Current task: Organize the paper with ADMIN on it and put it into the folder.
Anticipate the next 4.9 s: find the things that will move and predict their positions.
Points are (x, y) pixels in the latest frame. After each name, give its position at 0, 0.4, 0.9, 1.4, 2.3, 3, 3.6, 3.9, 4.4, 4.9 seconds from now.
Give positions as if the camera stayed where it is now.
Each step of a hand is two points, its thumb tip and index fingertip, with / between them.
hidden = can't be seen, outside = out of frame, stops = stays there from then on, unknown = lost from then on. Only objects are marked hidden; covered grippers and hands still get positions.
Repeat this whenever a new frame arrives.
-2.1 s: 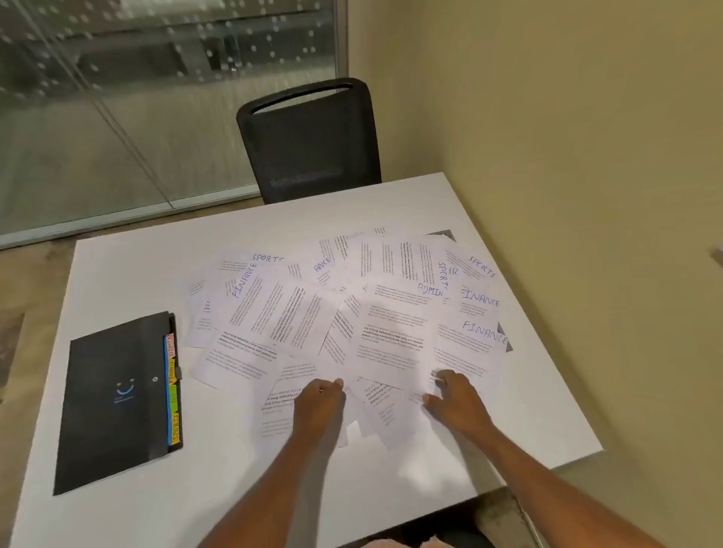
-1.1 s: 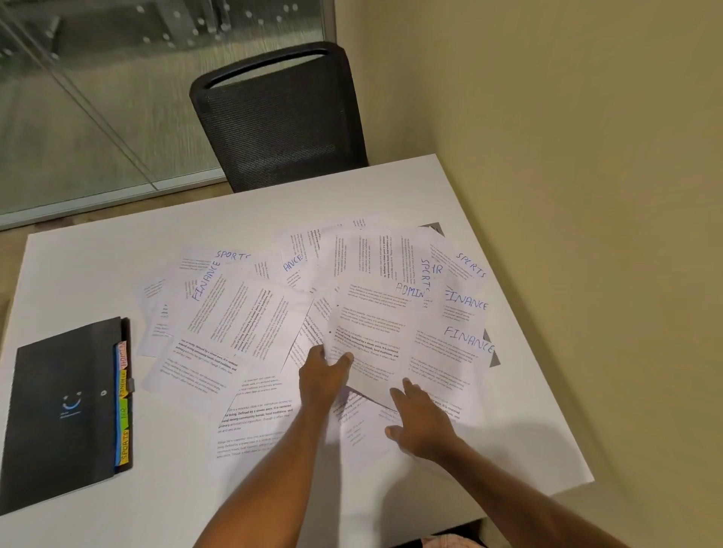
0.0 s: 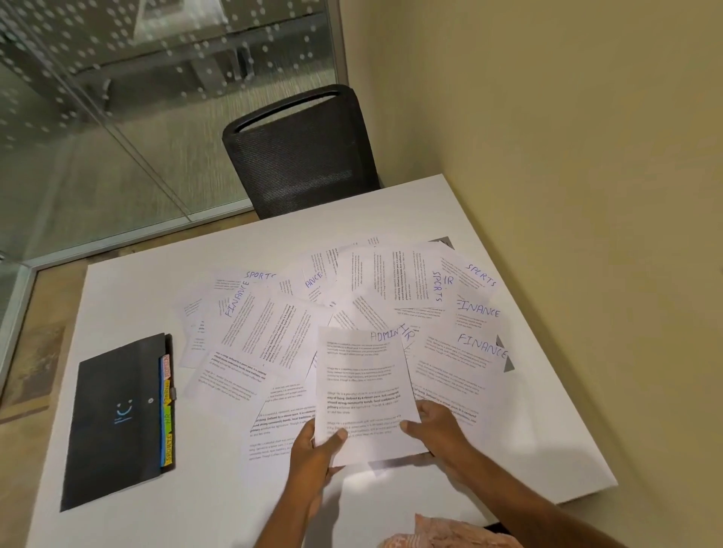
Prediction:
printed sheet labeled ADMIN: (366, 395) (326, 437) (315, 443) (313, 432) (310, 430) (304, 426) (301, 428) (301, 431) (297, 443) (283, 464)
printed sheet labeled FINANCE: (456, 379) (456, 379) (440, 389) (441, 399) (535, 413) stops
printed sheet labeled HR: (424, 311) (424, 311) (424, 311) (424, 311) (424, 311) (413, 319) (404, 294) (460, 299) (479, 305) (479, 305)
printed sheet labeled FINANCE: (390, 401) (390, 401) (390, 401) (390, 401) (390, 401) (390, 401) (390, 401) (390, 401) (390, 401) (374, 406)
left hand: (339, 445)/(331, 427) (310, 458)/(301, 447) (299, 471)/(294, 450) (293, 460)/(290, 440) (294, 460)/(287, 437) (288, 457)/(281, 436) (287, 458)/(278, 435) (288, 463)/(279, 439) (284, 475)/(276, 451) (270, 498)/(262, 476)
right hand: (396, 429)/(393, 416) (374, 455)/(371, 438) (442, 435)/(488, 431) (458, 433)/(476, 424) (412, 389)/(449, 374) (418, 365)/(428, 352) (426, 330)/(432, 318) (490, 342)/(498, 328) (429, 401)/(463, 377) (399, 424)/(421, 402)

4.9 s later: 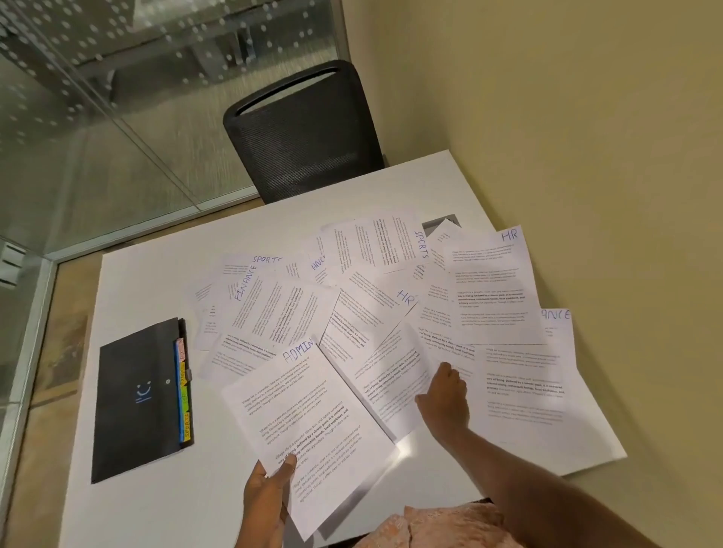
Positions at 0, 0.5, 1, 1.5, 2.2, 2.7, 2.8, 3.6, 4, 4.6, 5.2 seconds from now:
printed sheet labeled ADMIN: (307, 432) (307, 426) (309, 418) (304, 427) (302, 429) (303, 432) (302, 433) (298, 445) (296, 446) (292, 446) (313, 426)
printed sheet labeled FINANCE: (392, 379) (460, 349) (482, 341) stops
printed sheet labeled ADMIN: hidden (388, 372) (388, 372) (388, 372) (388, 372) (385, 373) (384, 373) (382, 376) (381, 375) (441, 353) (476, 341)
left hand: (296, 462)/(288, 442) (294, 453)/(288, 435) (296, 446)/(289, 428) (291, 457)/(284, 439) (290, 458)/(282, 440) (292, 460)/(284, 443) (290, 461)/(283, 444) (288, 474)/(277, 457) (286, 476)/(276, 458) (282, 474)/(272, 456) (300, 455)/(294, 439)
right hand: (418, 399)/(439, 377) (515, 373)/(521, 371) (487, 383)/(519, 359) (390, 413)/(432, 382) (395, 408)/(432, 379) (404, 402)/(427, 380) (408, 400)/(424, 380) (400, 406)/(424, 384) (405, 398)/(423, 380) (481, 389)/(495, 366) (497, 398)/(543, 389)

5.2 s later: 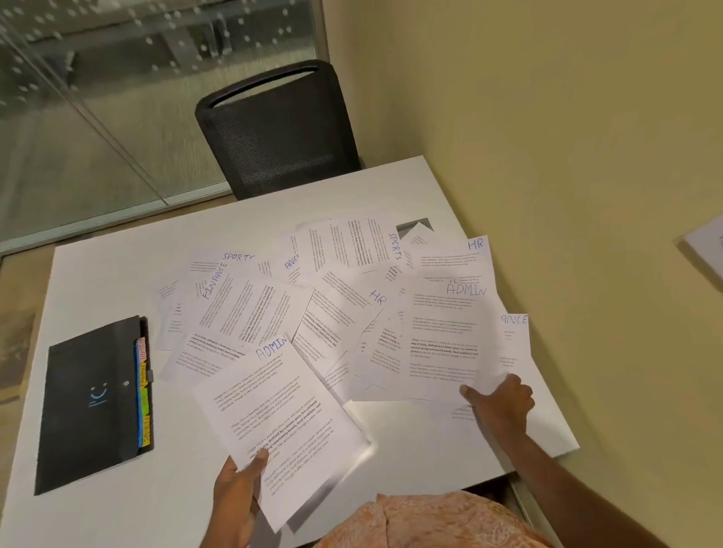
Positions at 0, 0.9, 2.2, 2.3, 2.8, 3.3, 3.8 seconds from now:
printed sheet labeled ADMIN: (445, 341) (449, 343) (295, 409) (282, 412) (211, 446) (199, 428) (225, 405)
left hand: (267, 457)/(261, 441) (278, 454)/(272, 436) (258, 450)/(255, 427) (250, 450)/(248, 427) (183, 474)/(181, 450) (175, 466)/(174, 443) (202, 444)/(200, 419)
right hand: (463, 396)/(506, 387) (474, 396)/(499, 370) (361, 428)/(367, 427) (346, 433)/(351, 432) (310, 413)/(335, 403) (330, 327)/(377, 302) (347, 325)/(379, 300)

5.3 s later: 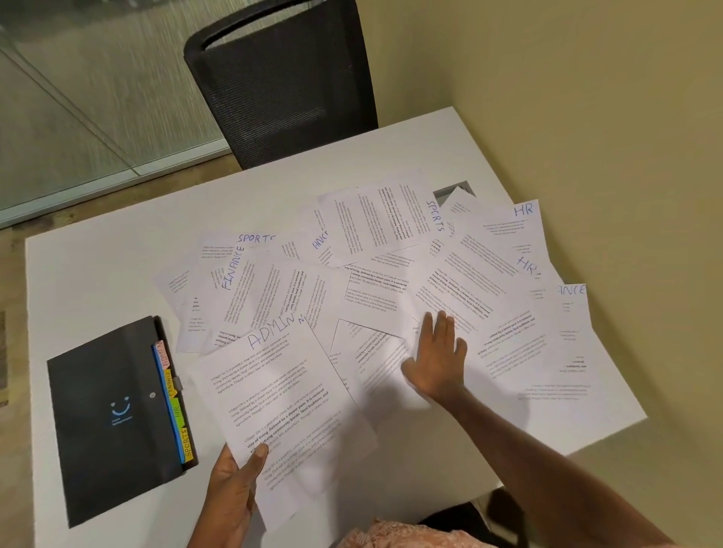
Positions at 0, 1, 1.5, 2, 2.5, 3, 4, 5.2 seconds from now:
printed sheet labeled ADMIN: (279, 404) (273, 415) (263, 420) (261, 416) (267, 412) (269, 408) (262, 409) (286, 483)
printed sheet labeled HR: (469, 288) (476, 312) stops
printed sheet labeled HR: (378, 359) (378, 359) (385, 361) (483, 368) (523, 349) (524, 321) stops
printed sheet labeled ADMIN: hidden hidden hidden hidden (435, 354) (439, 343) (427, 317) (309, 391)
left hand: (264, 450)/(255, 423) (256, 457)/(247, 431) (249, 461)/(241, 436) (250, 457)/(242, 433) (253, 450)/(243, 422) (250, 451)/(244, 428) (246, 450)/(239, 428) (276, 448)/(270, 418)
right hand: (412, 367)/(432, 325) (403, 377)/(446, 359) (417, 361)/(427, 364) (545, 401)/(557, 414) (555, 399)/(577, 411) (420, 413)/(428, 384) (429, 386)/(422, 367) (317, 473)/(301, 453)

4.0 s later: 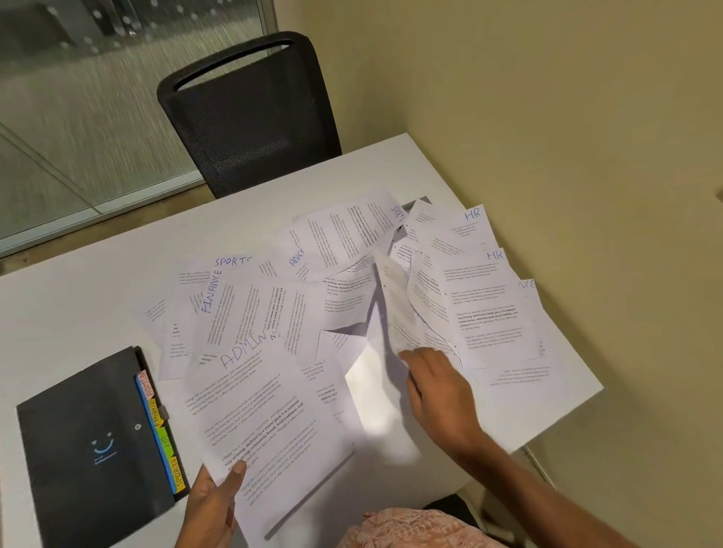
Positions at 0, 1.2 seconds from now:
printed sheet labeled ADMIN: (255, 424) (287, 489)
printed sheet labeled ADMIN: (404, 316) (300, 399)
left hand: (243, 466)/(234, 444) (274, 455)/(265, 428)
right hand: (413, 375)/(404, 359) (317, 474)/(299, 456)

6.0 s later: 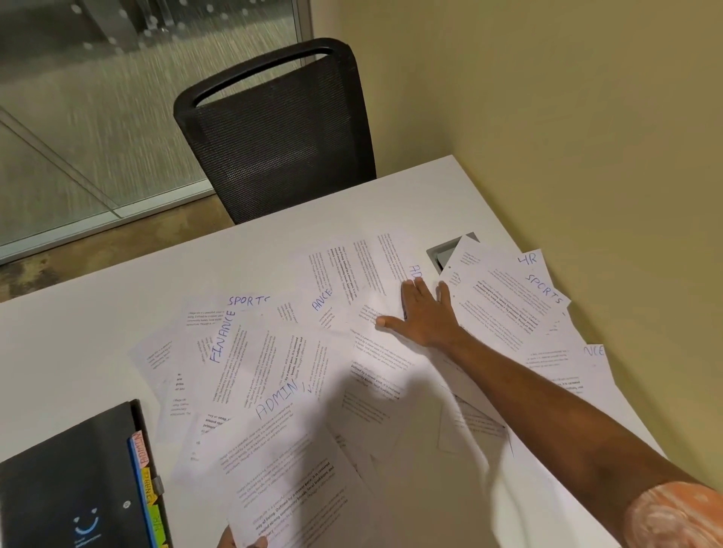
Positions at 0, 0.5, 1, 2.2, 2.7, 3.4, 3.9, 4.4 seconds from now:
printed sheet labeled ADMIN: hidden hidden hidden (299, 499) (241, 533) hidden hidden hidden
printed sheet labeled ADMIN: (361, 269) (357, 260) (353, 260) (396, 302) (345, 469) outside (281, 544) outside
right hand: (378, 314)/(407, 284) (394, 288)/(437, 265) (389, 283)/(417, 265) (452, 258)/(451, 255) (383, 386)/(378, 383) (338, 506)/(330, 460) (315, 453)/(336, 443) (404, 462)/(420, 430)

